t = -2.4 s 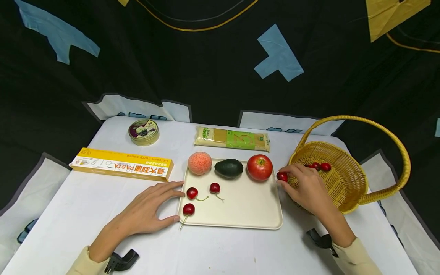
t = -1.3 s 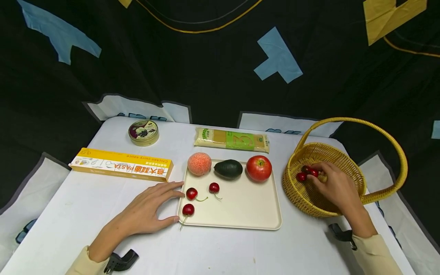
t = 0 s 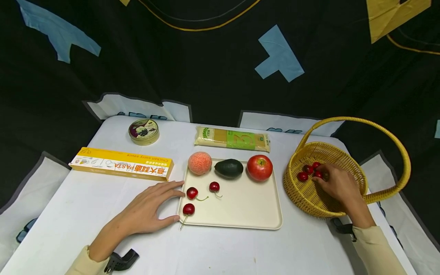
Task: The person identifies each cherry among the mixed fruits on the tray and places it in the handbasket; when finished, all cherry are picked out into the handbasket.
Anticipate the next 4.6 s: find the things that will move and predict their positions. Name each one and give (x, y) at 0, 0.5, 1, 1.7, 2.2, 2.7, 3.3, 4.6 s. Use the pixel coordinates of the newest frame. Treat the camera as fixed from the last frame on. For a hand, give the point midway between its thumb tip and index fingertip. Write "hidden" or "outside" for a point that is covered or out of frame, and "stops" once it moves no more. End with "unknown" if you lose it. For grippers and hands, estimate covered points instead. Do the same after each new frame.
red cherry: (214, 186) (214, 186) (214, 186) (214, 186) (214, 186) (214, 186) (216, 190) (250, 186)
right hand: (308, 174) (308, 174) (294, 169) (253, 176) (225, 184) (209, 192) (209, 195) (243, 189)

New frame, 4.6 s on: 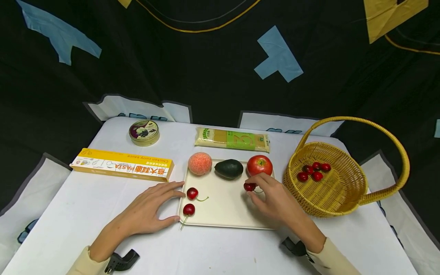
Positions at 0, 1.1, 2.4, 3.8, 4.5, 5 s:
red cherry: (250, 186) (300, 173) (316, 178) (315, 176) (313, 180) (313, 180)
right hand: (243, 189) (292, 174) (307, 178) (303, 174) (261, 167) (228, 176)

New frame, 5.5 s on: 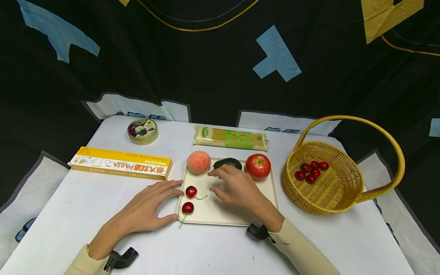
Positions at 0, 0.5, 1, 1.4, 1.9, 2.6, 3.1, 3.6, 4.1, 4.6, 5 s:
red cherry: (191, 191) (191, 191) (191, 192) (197, 196) (206, 193) (242, 181) (268, 177) (296, 173) (306, 176) (309, 179) (310, 180)
right hand: (205, 182) (189, 195) (186, 196) (190, 198) (198, 195) (234, 184) (260, 179) (286, 174) (298, 177) (301, 179) (301, 180)

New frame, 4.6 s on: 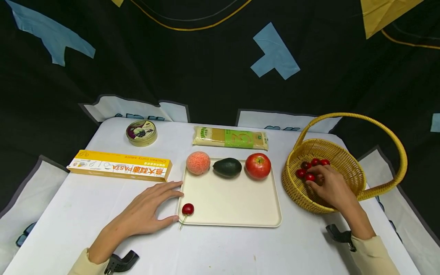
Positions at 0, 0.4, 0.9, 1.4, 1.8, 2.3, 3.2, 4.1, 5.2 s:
red cherry: (188, 209) (188, 209) (188, 209) (188, 209) (188, 209) (188, 209) (188, 209) (188, 209) (197, 212)
right hand: (302, 178) (302, 178) (302, 179) (304, 177) (297, 169) (267, 166) (213, 185) (186, 211) (190, 215)

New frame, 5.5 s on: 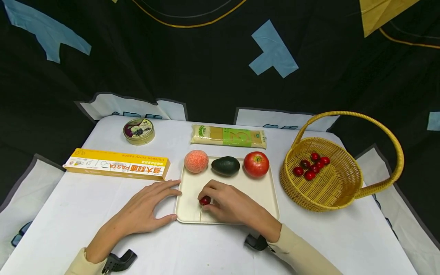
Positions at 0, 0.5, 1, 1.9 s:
red cherry: (205, 200) (236, 183) (265, 174) hidden
right hand: (198, 204) (228, 187) (257, 176) unknown

